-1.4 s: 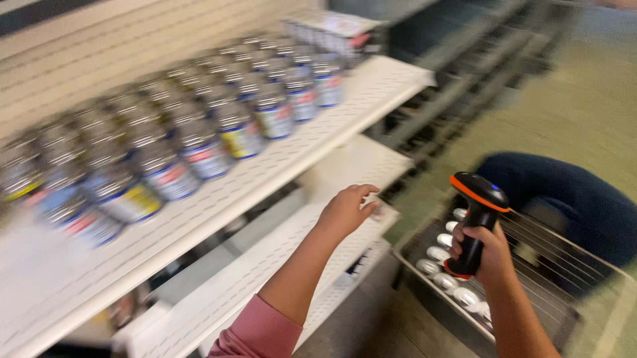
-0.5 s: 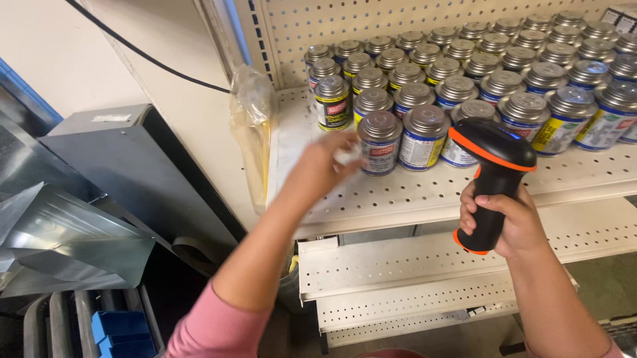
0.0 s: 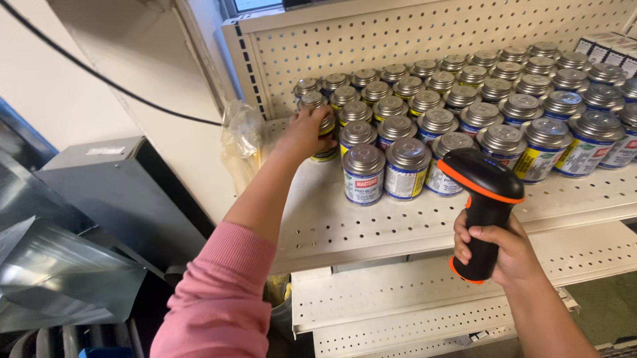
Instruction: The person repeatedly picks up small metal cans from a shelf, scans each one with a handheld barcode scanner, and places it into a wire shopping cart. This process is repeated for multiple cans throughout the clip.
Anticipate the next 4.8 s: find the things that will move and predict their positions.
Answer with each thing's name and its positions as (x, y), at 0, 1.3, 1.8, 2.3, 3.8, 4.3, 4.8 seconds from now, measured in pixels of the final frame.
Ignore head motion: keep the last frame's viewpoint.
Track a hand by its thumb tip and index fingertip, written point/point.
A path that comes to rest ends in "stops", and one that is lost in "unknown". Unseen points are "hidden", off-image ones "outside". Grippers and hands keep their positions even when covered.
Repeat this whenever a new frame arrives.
black and orange barcode scanner: (484, 209) (461, 178) (466, 191) (437, 178) (456, 186) (605, 240) outside
metal can with black and yellow label: (323, 137) (334, 113) (356, 111) (359, 117) (373, 115) (483, 149) outside
left hand: (335, 143)/(330, 111) (339, 140)/(302, 97) (356, 141)/(326, 99) (358, 147)/(332, 106) (370, 147)/(346, 103) (470, 179)/(458, 123) outside
right hand: (471, 231)/(468, 214) (447, 210)/(445, 197) (450, 225)/(446, 213) (424, 213)/(428, 187) (441, 221)/(444, 206) (566, 271)/(579, 256) outside

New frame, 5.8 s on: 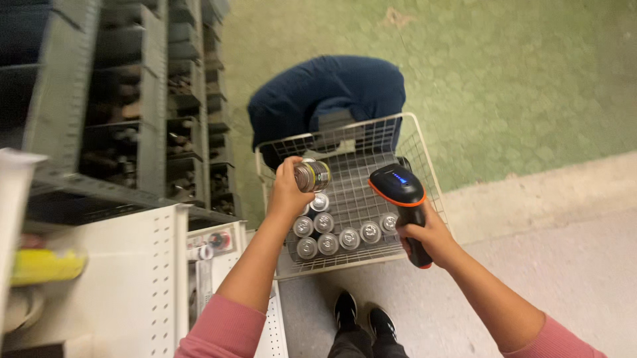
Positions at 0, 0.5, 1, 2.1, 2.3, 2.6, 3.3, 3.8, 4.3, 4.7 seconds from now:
black and orange barcode scanner: (405, 207) (396, 213) (396, 213) (390, 222) (388, 223) (388, 222) (405, 221) (236, 290) outside outside
metal can with black and yellow label: (313, 176) (342, 210) (350, 217) (347, 219) (349, 219) (341, 217) stops
left hand: (311, 196)/(301, 160) (340, 230)/(344, 203) (346, 234)/(352, 211) (344, 232)/(357, 215) (347, 228)/(357, 217) (342, 225)/(351, 218) (325, 218)/(333, 206) outside unknown
right hand: (398, 232)/(401, 206) (392, 231)/(393, 208) (391, 229)/(392, 208) (386, 239)/(386, 216) (385, 241)/(384, 217) (385, 241)/(383, 216) (407, 247)/(396, 205) (250, 324)/(232, 296) outside outside

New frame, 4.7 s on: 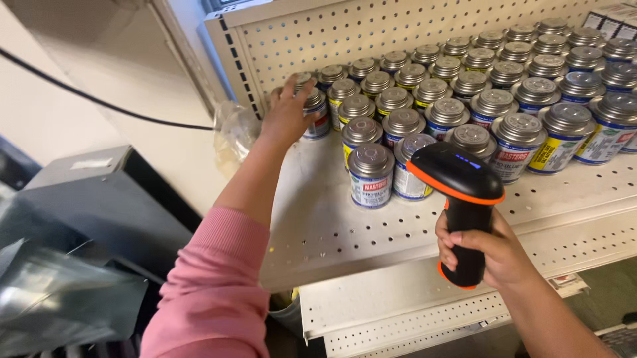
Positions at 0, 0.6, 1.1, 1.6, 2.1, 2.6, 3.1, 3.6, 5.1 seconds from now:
black and orange barcode scanner: (462, 206) (448, 194) (385, 173) (394, 192) (397, 193) (424, 188) outside outside outside
metal can with blue, white and red label: (315, 113) (301, 133) (288, 104) (299, 119) (303, 119) (311, 117) (505, 109) outside outside
left hand: (317, 114)/(312, 80) (292, 158)/(287, 115) (303, 132)/(246, 99) (313, 143)/(261, 114) (316, 142)/(264, 116) (326, 138)/(269, 111) (497, 142)/(458, 80) outside outside
right hand: (451, 237)/(447, 222) (440, 230)/(431, 212) (375, 215)/(374, 209) (383, 231)/(383, 221) (393, 234)/(394, 213) (408, 228)/(410, 221) (611, 273)/(616, 269) outside outside

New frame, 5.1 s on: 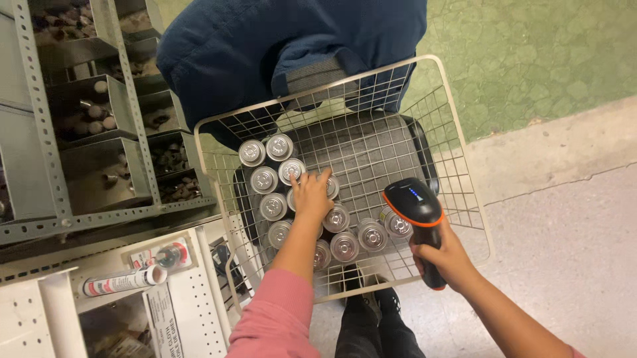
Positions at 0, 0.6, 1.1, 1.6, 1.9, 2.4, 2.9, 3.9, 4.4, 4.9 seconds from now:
black and orange barcode scanner: (420, 225) (416, 228) (453, 240) outside outside hidden hidden hidden hidden hidden
left hand: (329, 203)/(329, 171) (329, 207)/(329, 174) (317, 223)/(315, 198) outside unknown
right hand: (412, 249)/(417, 214) (413, 256)/(413, 212) (450, 281)/(443, 226) outside outside unknown

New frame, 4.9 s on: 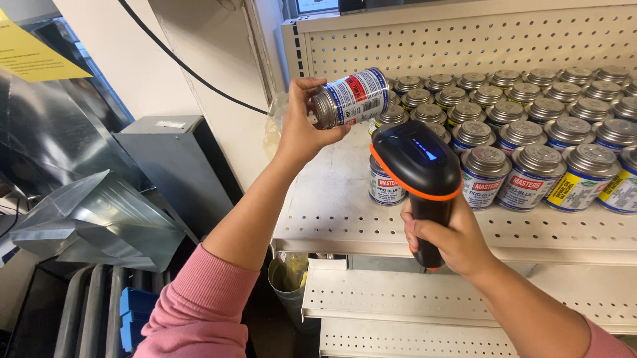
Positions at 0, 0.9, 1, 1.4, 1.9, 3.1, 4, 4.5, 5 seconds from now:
black and orange barcode scanner: (424, 187) (443, 187) (458, 189) outside outside outside outside outside outside
metal can with blue, white and red label: (349, 99) (351, 102) (352, 101) (472, 117) outside outside outside outside outside
left hand: (347, 126)/(316, 85) (351, 127)/(320, 86) (355, 120)/(325, 84) (457, 147)/(461, 81) outside outside outside outside outside
right hand: (408, 225)/(412, 199) (419, 225)/(423, 223) (434, 228)/(438, 224) (578, 297)/(589, 296) outside outside outside outside outside

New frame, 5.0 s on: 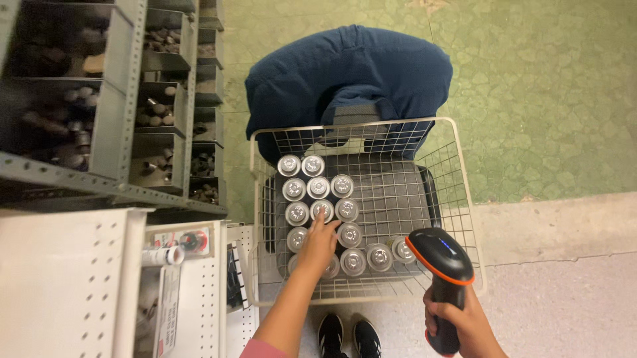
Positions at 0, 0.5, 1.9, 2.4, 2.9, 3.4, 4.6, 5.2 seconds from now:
black and orange barcode scanner: (444, 281) (480, 299) outside hidden hidden hidden hidden hidden
left hand: (336, 236)/(340, 221) (321, 293)/(329, 275) unknown
right hand: (428, 308)/(433, 302) (460, 336)/(466, 312) outside outside unknown

